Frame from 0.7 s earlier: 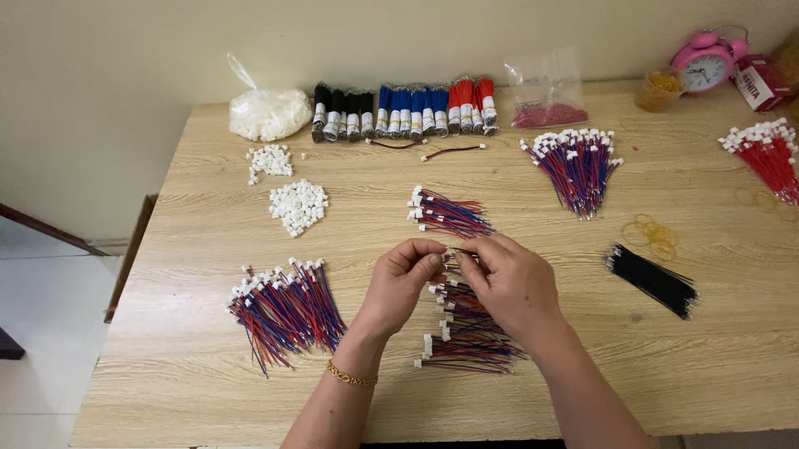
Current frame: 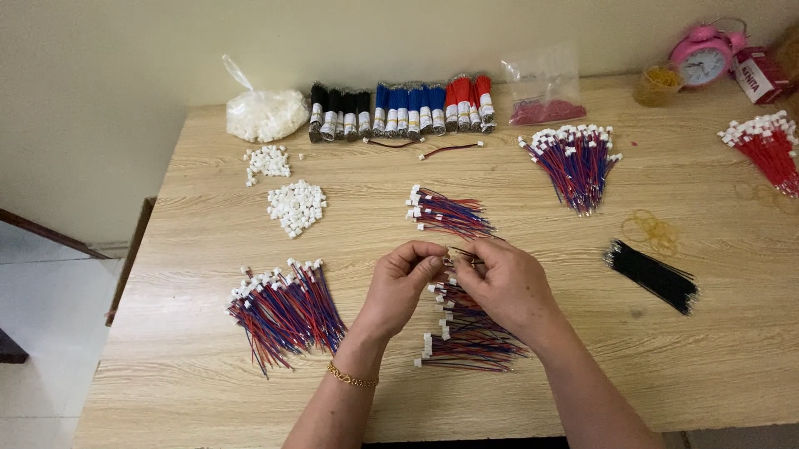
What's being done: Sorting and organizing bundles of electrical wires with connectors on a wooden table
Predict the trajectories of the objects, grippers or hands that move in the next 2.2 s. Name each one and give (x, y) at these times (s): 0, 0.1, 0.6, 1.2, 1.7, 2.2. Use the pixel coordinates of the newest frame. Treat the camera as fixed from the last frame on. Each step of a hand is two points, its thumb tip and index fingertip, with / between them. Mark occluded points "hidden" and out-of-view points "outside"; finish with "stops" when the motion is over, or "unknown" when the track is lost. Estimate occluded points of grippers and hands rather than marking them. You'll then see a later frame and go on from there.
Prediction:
small bunch of black wires: (467, 253) (466, 251) (464, 250) (461, 257) (478, 233) (471, 247)
left hand: (440, 258)/(445, 252) (439, 260)/(445, 252) (437, 257)/(442, 250) (441, 263)/(444, 258) (429, 233)/(421, 224) (429, 239)/(429, 231)
right hand: (459, 260)/(461, 260) (460, 259)/(465, 262) (456, 261)/(463, 263) (457, 262)/(457, 263) (476, 235)/(473, 243) (464, 253)/(468, 249)

